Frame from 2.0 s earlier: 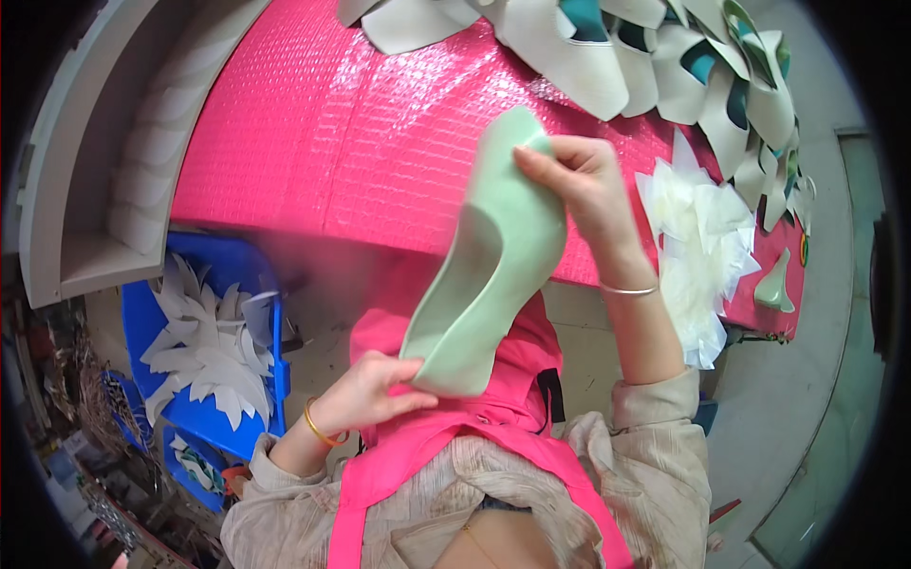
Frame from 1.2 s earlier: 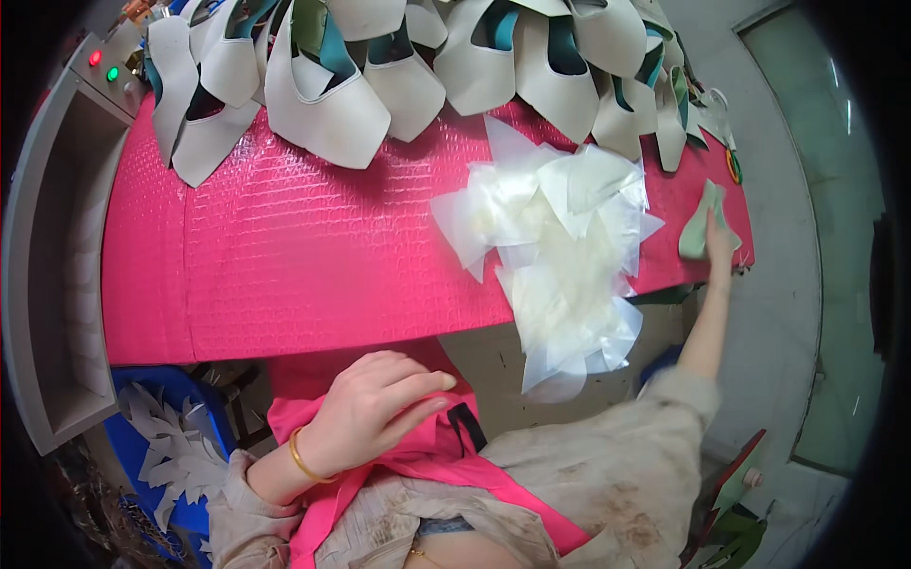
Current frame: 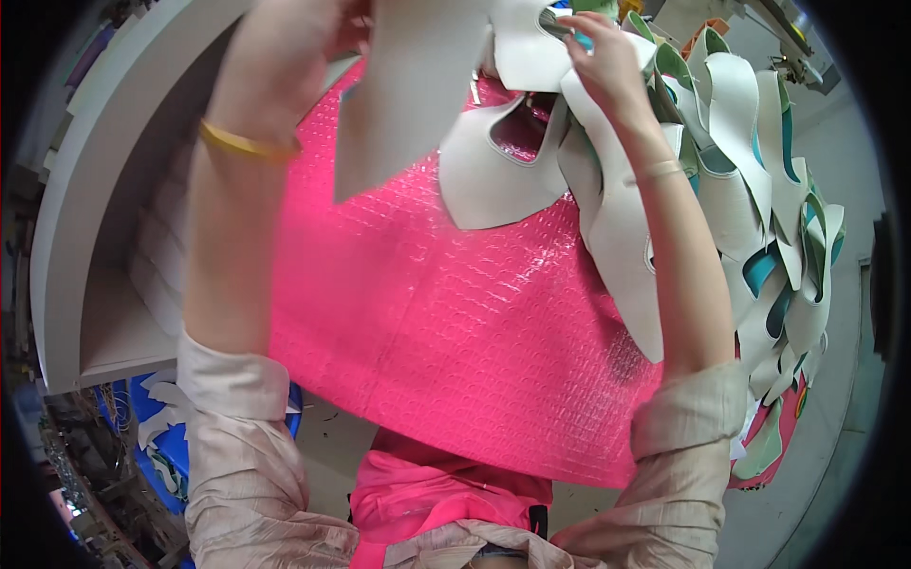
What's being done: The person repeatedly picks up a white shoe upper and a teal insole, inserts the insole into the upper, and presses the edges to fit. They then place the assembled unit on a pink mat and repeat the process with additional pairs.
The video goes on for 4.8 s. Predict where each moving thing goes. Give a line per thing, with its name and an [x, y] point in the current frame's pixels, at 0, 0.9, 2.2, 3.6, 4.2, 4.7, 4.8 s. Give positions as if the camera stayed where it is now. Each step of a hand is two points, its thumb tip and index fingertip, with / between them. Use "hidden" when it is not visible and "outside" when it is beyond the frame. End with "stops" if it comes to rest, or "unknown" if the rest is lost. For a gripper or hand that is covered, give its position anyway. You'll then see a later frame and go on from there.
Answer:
white and mint shoe upper with teal lining: [406, 92] [490, 512] [530, 463] [517, 397] [616, 414] stops
left hand: outside [511, 482]/[529, 457] [550, 499]/[547, 468] [505, 346]/[510, 302] [680, 431]/[697, 418] [684, 439]/[701, 425] [683, 438]/[702, 425]
right hand: [563, 34]/[559, 17] [555, 480]/[557, 487] [567, 484]/[574, 480] [608, 450]/[611, 425] [714, 427]/[716, 419] stops

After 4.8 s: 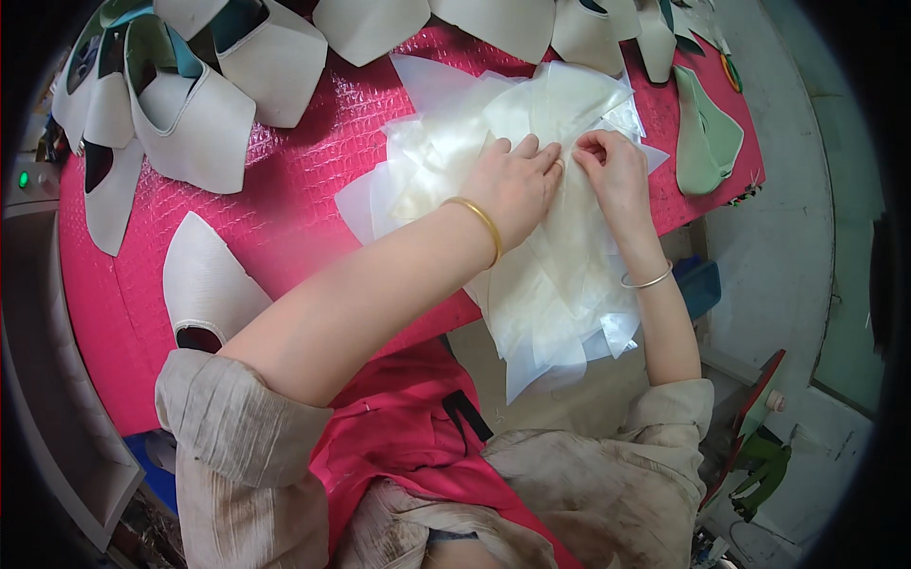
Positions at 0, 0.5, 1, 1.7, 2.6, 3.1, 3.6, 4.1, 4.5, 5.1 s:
white and mint shoe upper with teal lining: [211, 289] [211, 289] [211, 289] [211, 289] [232, 335] [233, 378] [232, 361] [239, 355] [246, 352] [227, 365]
translucent toe reinforcement sheet: hidden hidden [566, 202] [775, 276] [235, 250] [258, 303] [244, 308] [247, 299] [255, 286] [230, 304]
left hand: [534, 203]/[550, 168] [535, 204]/[550, 162] [560, 234]/[557, 149] [567, 241]/[563, 154] [187, 286]/[192, 272] [222, 374]/[212, 346] [187, 335]/[197, 347] [195, 338]/[187, 342] [220, 327]/[201, 287] [204, 396]/[192, 367]
right hand: [578, 152]/[584, 146] [579, 145]/[585, 141] [583, 160]/[579, 150] [826, 304]/[833, 296] [217, 257]/[208, 253] [212, 304]/[212, 305] [217, 296]/[233, 304] [217, 296]/[239, 300] [272, 311]/[282, 287] [296, 320]/[284, 299]

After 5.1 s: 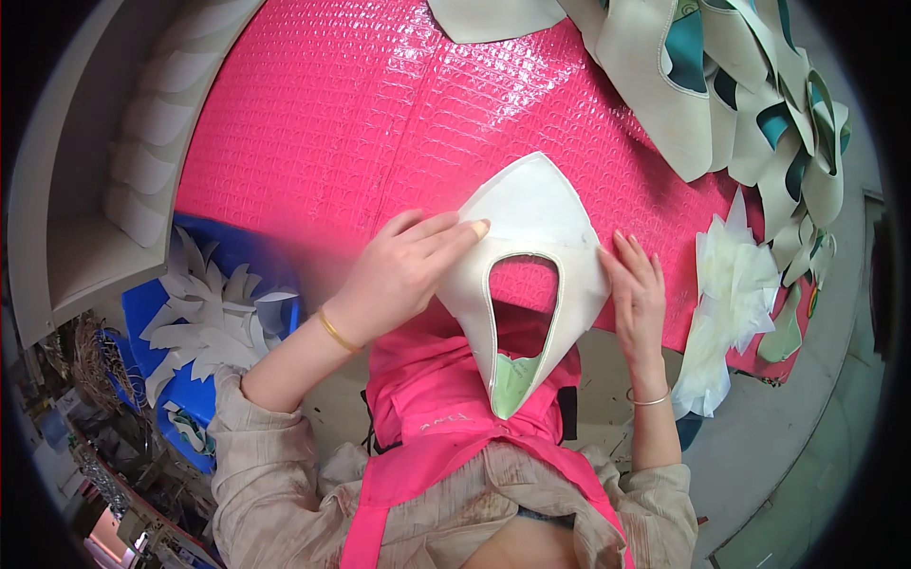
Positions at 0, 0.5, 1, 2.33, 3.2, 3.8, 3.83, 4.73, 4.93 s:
white and mint shoe upper with teal lining: [524, 256] [526, 257] [464, 127] [432, 103] [495, 136] [570, 120] [571, 121] [611, 203] [602, 133]
translucent toe reinforcement sheet: [530, 203] [523, 203] [465, 57] [456, 61] [456, 61] hidden hidden hidden hidden
white curved heel stiffener: hidden hidden hidden outside [690, 239] [723, 218] [723, 219] [774, 164] [737, 115]
left hand: [447, 260]/[484, 227] [438, 278]/[464, 242] [220, 54]/[222, 39] unknown
right hand: [611, 274]/[604, 250] [613, 200]/[622, 174] [513, 85]/[521, 46] outside [696, 267]/[720, 202] [707, 266]/[781, 180] [707, 267]/[780, 182] [669, 231]/[743, 170] [631, 186]/[697, 141]

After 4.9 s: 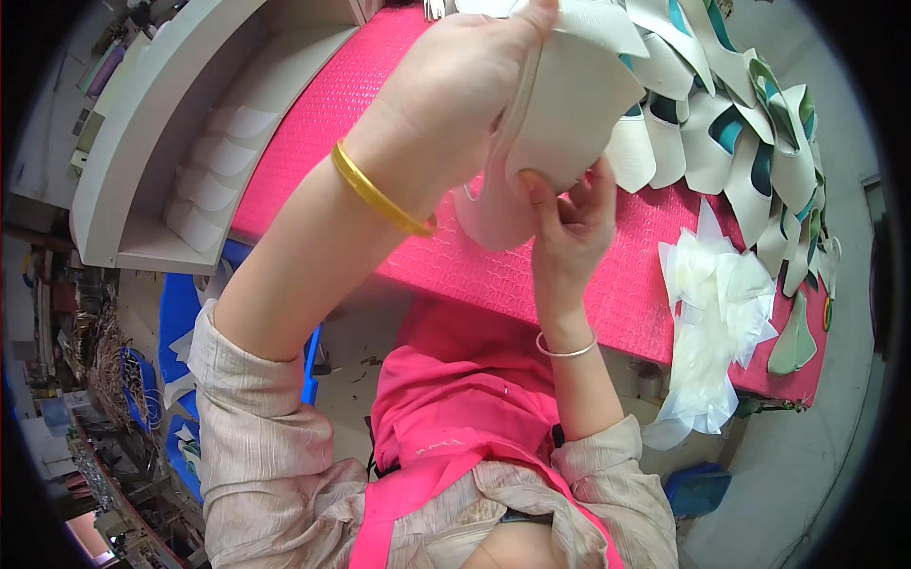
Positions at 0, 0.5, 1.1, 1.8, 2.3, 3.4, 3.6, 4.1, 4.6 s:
white and mint shoe upper with teal lining: [520, 149] [529, 144] [527, 172] [512, 198] [504, 205] [498, 196] [508, 203] [503, 181] [504, 190]
white curved heel stiffener: [569, 92] [547, 193] [532, 278] [514, 257] [498, 270] [492, 201] [500, 198] [492, 195] [528, 227]
left hand: [544, 6]/[579, 55] [517, 224]/[530, 211] [492, 266]/[511, 249] [483, 292]/[488, 283] [495, 254]/[495, 194] [457, 162]/[490, 175] [448, 148]/[490, 165] [445, 151]/[474, 168] [542, 297]/[547, 280]
right hand: [531, 171]/[584, 133] [596, 216]/[632, 163] [579, 285]/[580, 204] [543, 185]/[551, 175] [557, 183]/[558, 172] [500, 276]/[496, 228] [510, 280]/[502, 269] [509, 241]/[488, 249] [588, 205]/[561, 239]

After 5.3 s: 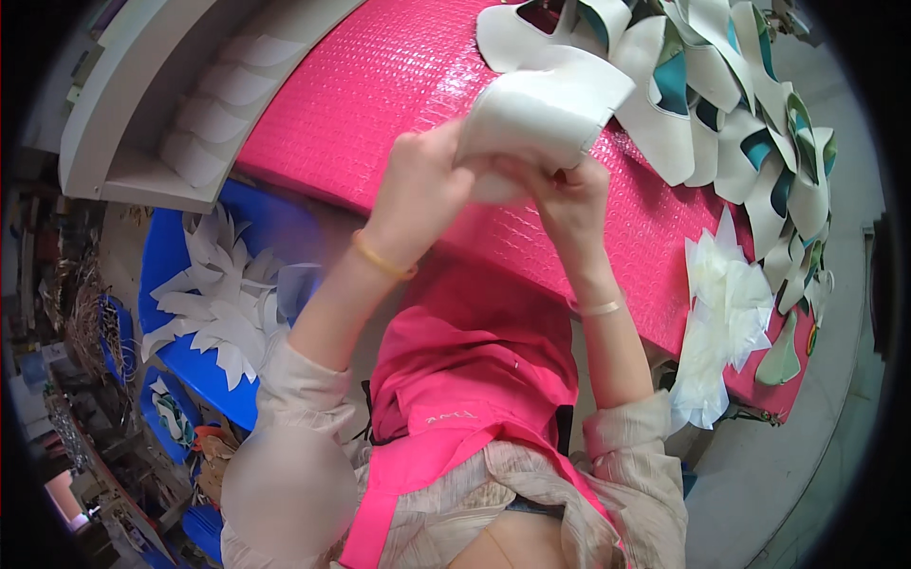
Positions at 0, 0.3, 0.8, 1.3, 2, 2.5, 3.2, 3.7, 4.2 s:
white and mint shoe upper with teal lining: [544, 117] [450, 97] [463, 126] [518, 91] [513, 124] [543, 95] [594, 100] [582, 151] [597, 213]
white curved heel stiffener: [534, 121] [418, 96] hidden hidden hidden hidden hidden hidden hidden
left hand: [484, 160]/[490, 128] [469, 152]/[373, 112] [410, 105]/[431, 122] [386, 70]/[487, 14] [385, 157]/[504, 95] [381, 71]/[511, 31] [584, 202]/[611, 170] [543, 215]/[585, 182] [517, 209]/[563, 201]
right hand: [507, 171]/[511, 141] [438, 164]/[436, 142] [504, 50]/[506, 70] [652, 103]/[673, 84] [604, 135]/[619, 131] [620, 165]/[673, 114] [678, 74]/[666, 89] [642, 62]/[624, 78] [622, 133]/[639, 153]

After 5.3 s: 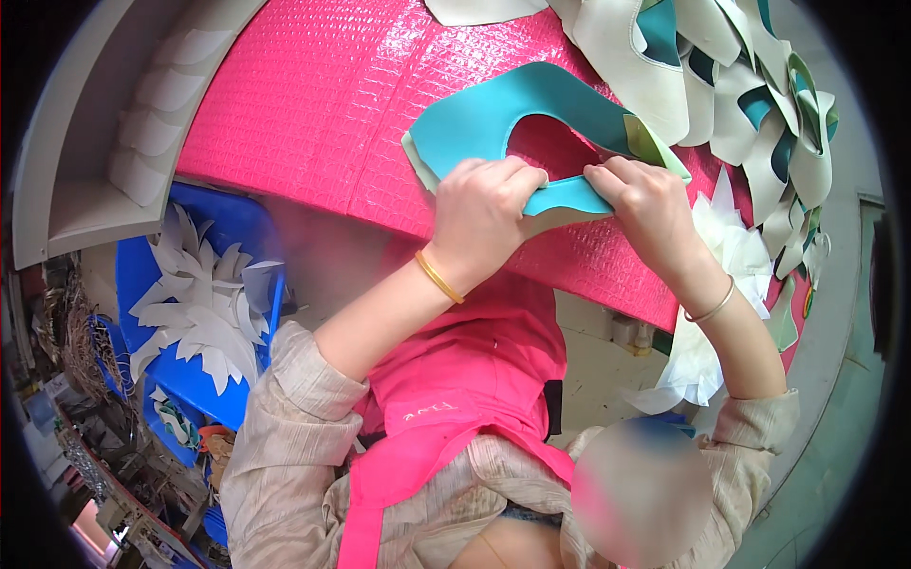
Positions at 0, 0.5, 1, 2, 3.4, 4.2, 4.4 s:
white and mint shoe upper with teal lining: [538, 142] [514, 154] [472, 130] [465, 127] [483, 124] [626, 117] [582, 129]
left hand: [544, 201]/[538, 180] [493, 207]/[496, 197] [492, 166]/[488, 161] [509, 221]/[517, 185] [560, 210]/[569, 181] [579, 198]/[574, 194] [524, 218]/[520, 215]
right hand: [612, 187]/[603, 176] [559, 202]/[551, 189] [542, 166]/[539, 150] [534, 165]/[536, 142] [583, 164]/[577, 145] [653, 170]/[632, 142] [591, 190]/[575, 172]

